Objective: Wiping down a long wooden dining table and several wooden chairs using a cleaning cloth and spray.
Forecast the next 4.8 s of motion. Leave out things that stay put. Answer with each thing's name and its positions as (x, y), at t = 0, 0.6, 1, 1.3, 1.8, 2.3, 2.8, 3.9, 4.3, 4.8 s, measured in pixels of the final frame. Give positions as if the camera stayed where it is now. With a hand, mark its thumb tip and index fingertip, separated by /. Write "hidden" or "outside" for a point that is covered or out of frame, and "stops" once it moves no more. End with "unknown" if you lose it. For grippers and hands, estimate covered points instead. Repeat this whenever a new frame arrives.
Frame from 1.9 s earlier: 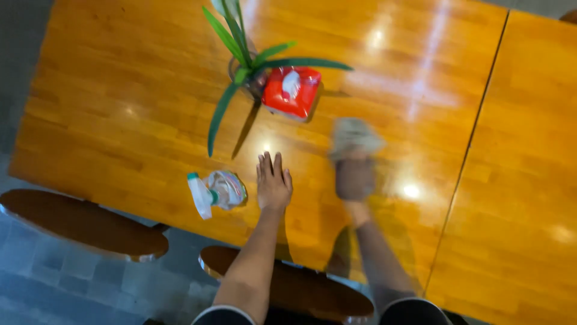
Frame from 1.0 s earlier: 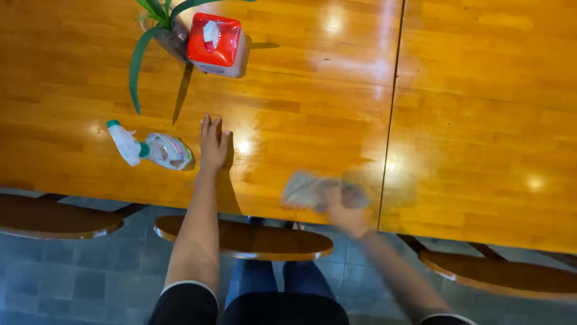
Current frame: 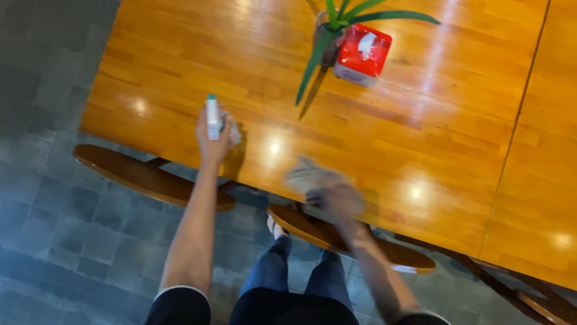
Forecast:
grey cleaning cloth: (320, 183) (271, 165) (459, 136) (395, 121) (367, 79) (299, 94) (225, 65) (368, 122) (390, 108) (258, 157)
clear spray bottle with white and green nozzle: (221, 125) (215, 115) (216, 110) (218, 112) (181, 108) (179, 92) (178, 84) (234, 147) (168, 111) (137, 101)
left hand: (231, 116)/(221, 104) (220, 104)/(209, 94) (218, 102)/(206, 91) (218, 105)/(207, 95) (185, 103)/(179, 99) (192, 95)/(183, 89) (196, 90)/(185, 86) (269, 129)/(263, 135) (195, 109)/(189, 100) (197, 128)/(162, 130)
right hand: (327, 192)/(332, 184) (284, 177)/(280, 164) (439, 152)/(453, 132) (376, 135)/(381, 121) (356, 103)/(352, 87) (308, 107)/(302, 96) (236, 79)/(224, 64) (362, 146)/(369, 121) (366, 125)/(375, 115) (278, 171)/(262, 161)

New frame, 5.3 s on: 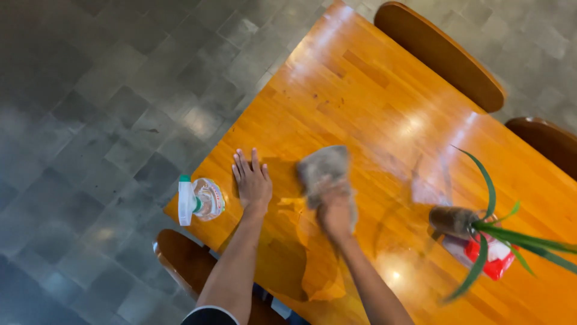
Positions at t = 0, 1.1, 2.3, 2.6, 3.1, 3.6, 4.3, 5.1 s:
grey cleaning cloth: (326, 179) (368, 68) (417, 61) (477, 140) (274, 98) (422, 145) (408, 159) (401, 232)
left hand: (265, 166)/(252, 150) (269, 163)/(255, 145) (272, 160)/(259, 141) (273, 157)/(259, 139) (268, 160)/(254, 141) (267, 172)/(254, 153) (261, 170)/(248, 154) (260, 183)/(260, 167)
right hand: (335, 203)/(332, 184) (355, 85)/(359, 69) (411, 85)/(419, 70) (443, 110)/(458, 95) (287, 110)/(280, 93) (389, 134)/(407, 130) (392, 176)/(401, 158) (388, 253)/(400, 233)

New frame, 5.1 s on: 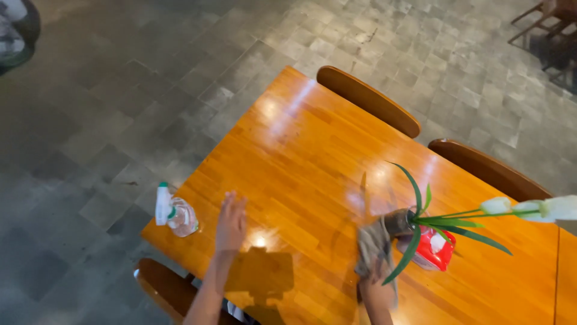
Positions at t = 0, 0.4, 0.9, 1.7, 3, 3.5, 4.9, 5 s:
grey cleaning cloth: (375, 253) (348, 225) (228, 173) (471, 314) (264, 234) (282, 222) outside outside
clear spray bottle with white and green nozzle: (176, 213) (201, 208) (225, 203) (220, 198) (160, 302) (190, 267) (220, 240) (220, 240)
left hand: (242, 211)/(242, 198) (213, 189)/(194, 171) (224, 177)/(216, 167) (218, 170)/(219, 167) (138, 310)/(128, 295) (180, 262)/(173, 249) (184, 245)/(169, 236) (164, 268)/(139, 264)
right hand: (368, 276)/(374, 254) (330, 232)/(336, 216) (230, 187)/(223, 176) (437, 307)/(449, 299) (257, 257)/(253, 233) (293, 236)/(280, 220) outside outside

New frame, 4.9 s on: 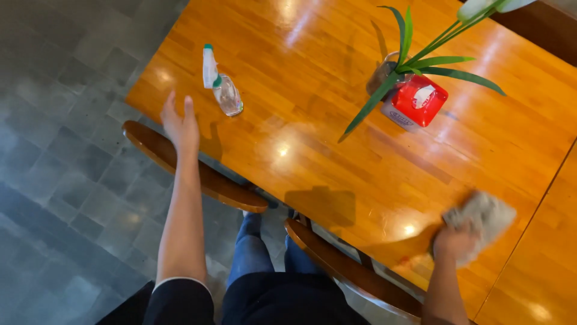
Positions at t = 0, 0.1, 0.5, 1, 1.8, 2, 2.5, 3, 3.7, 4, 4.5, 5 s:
grey cleaning cloth: (479, 224) (477, 257) (315, 196) (299, 173) (332, 236) (324, 197) (336, 168) (352, 237) (292, 211) (230, 260) (218, 183) (300, 230)
wooden chair with oval backrest: (196, 169) (196, 169) (212, 197) (257, 250) outside outside outside outside (291, 304) (299, 289) (257, 243) (258, 227)
left hand: (187, 100)/(171, 93) (172, 126)/(148, 120) (177, 171)/(150, 177) (225, 235)/(206, 233) outside outside outside outside/(238, 318) (245, 299)/(241, 288) (245, 277)/(246, 265) (222, 231)/(219, 224) (233, 209)/(225, 208)
right hand: (451, 222)/(470, 215) (451, 246)/(470, 245) (320, 220)/(310, 202) (299, 188)/(282, 173) (344, 251)/(339, 246) (330, 215)/(326, 204) (345, 186)/(346, 177) (368, 246)/(356, 235) (296, 214)/(286, 209) (247, 272)/(233, 256) (224, 189)/(222, 183) (305, 239)/(306, 226)

